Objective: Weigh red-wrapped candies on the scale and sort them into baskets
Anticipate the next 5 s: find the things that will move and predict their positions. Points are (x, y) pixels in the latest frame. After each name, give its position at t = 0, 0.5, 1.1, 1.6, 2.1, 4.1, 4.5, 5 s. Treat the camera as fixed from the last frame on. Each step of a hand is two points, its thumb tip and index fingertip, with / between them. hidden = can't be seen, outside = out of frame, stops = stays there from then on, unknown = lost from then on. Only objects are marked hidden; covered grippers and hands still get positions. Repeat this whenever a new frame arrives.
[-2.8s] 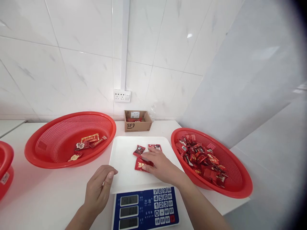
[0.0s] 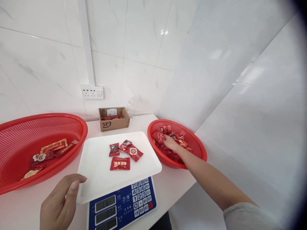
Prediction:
right hand: (158, 137)/(159, 135) (152, 144)/(151, 141) (157, 138)/(156, 136) (170, 131)/(173, 124) (173, 142)/(172, 140) (175, 162)/(173, 152) (173, 156)/(170, 152) (176, 165)/(171, 159)

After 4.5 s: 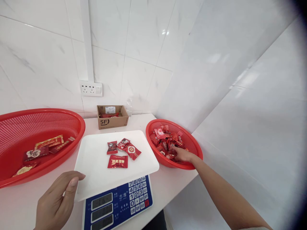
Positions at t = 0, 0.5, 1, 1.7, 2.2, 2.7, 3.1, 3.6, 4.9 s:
left hand: (76, 179)/(82, 180) (77, 178)/(84, 180) (77, 178)/(83, 180) (78, 178)/(84, 180) (77, 178)/(84, 180) (77, 178)/(83, 181) (78, 179)/(84, 180) (74, 179)/(81, 180) (127, 165)/(124, 142)
right hand: (170, 156)/(168, 152) (173, 165)/(168, 159) (168, 152)/(169, 151) (169, 164)/(164, 160) (167, 156)/(166, 153) (168, 142)/(168, 141) (169, 144)/(170, 142) (171, 145)/(169, 144) (166, 154)/(162, 149)

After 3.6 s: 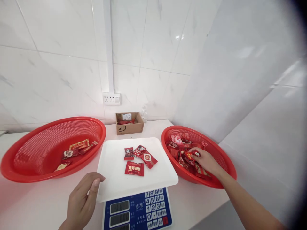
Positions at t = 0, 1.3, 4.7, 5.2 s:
red perforated plastic basket: (55, 149) (55, 149) (71, 139) (73, 138)
left hand: (97, 179)/(103, 182) (143, 173)/(140, 148) (72, 159)/(82, 151) (123, 155)/(127, 152)
right hand: (192, 155)/(189, 153) (186, 165)/(181, 159) unknown

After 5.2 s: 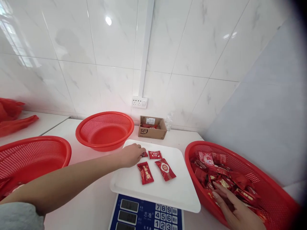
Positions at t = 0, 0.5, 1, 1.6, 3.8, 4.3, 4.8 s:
large red candy packet with gold lettering: (145, 172) (147, 174) (134, 162) (110, 140) stops
small dark red and grey candy: (144, 154) (120, 136) stops
red candy packet with round white emblem: (166, 169) (166, 169) (166, 169) (167, 164) (117, 132) stops
left hand: (141, 156)/(146, 155) (135, 163)/(148, 163) (128, 138)/(135, 132) (170, 171)/(165, 160) unknown
right hand: (214, 193)/(212, 185) (215, 191)/(212, 184) (215, 192)/(213, 184) (214, 192)/(212, 184) (212, 205)/(202, 196) (201, 184)/(202, 187) (209, 160)/(208, 156)

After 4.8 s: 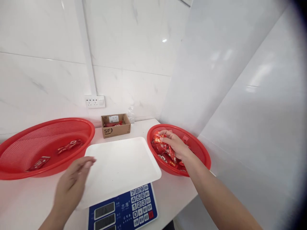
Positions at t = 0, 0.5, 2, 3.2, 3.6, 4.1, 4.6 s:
bright red candy with yellow characters: (158, 140) (104, 157) (108, 165) (105, 165) stops
red and white patterned candy: (171, 154) (117, 181) (128, 179) (117, 181) (118, 180) (116, 181) (116, 186)
left hand: (90, 163)/(92, 161) (113, 159)/(114, 150) (106, 162)/(109, 161) (104, 160)/(105, 168) (103, 161)/(107, 167) (104, 159)/(104, 161) (104, 161)/(101, 161)
right hand: (159, 138)/(159, 135) (111, 162)/(113, 156) (120, 159)/(120, 160) (116, 157)/(120, 164) (118, 158)/(119, 162) (117, 159)/(118, 156) (115, 160)/(119, 172)

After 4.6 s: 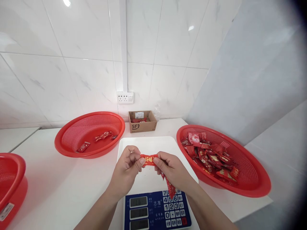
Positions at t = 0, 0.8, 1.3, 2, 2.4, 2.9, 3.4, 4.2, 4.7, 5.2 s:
bright red candy with yellow characters: (150, 162) (150, 162) (150, 162) (150, 162) (150, 162) (150, 162) (153, 166) (155, 164) stops
bright red candy with yellow characters: (149, 160) (151, 151) stops
red and white patterned candy: (171, 188) (167, 177) (128, 153) (136, 157) (138, 157) (143, 157) stops
dark red foil candy: hidden (169, 165) (160, 156) (158, 157) (158, 158) (145, 169) (134, 154) stops
left hand: (144, 156)/(140, 155) (168, 193)/(163, 160) (136, 150)/(130, 137) (140, 160)/(141, 154) (139, 160)/(140, 148) (151, 172)/(155, 170) (136, 154)/(130, 156) (134, 152)/(128, 150) unknown
right hand: (153, 157)/(157, 169) (174, 148)/(168, 152) (158, 157)/(155, 149) (162, 161)/(156, 155) (161, 159)/(155, 156) (153, 169)/(151, 168) (154, 168)/(148, 170) unknown

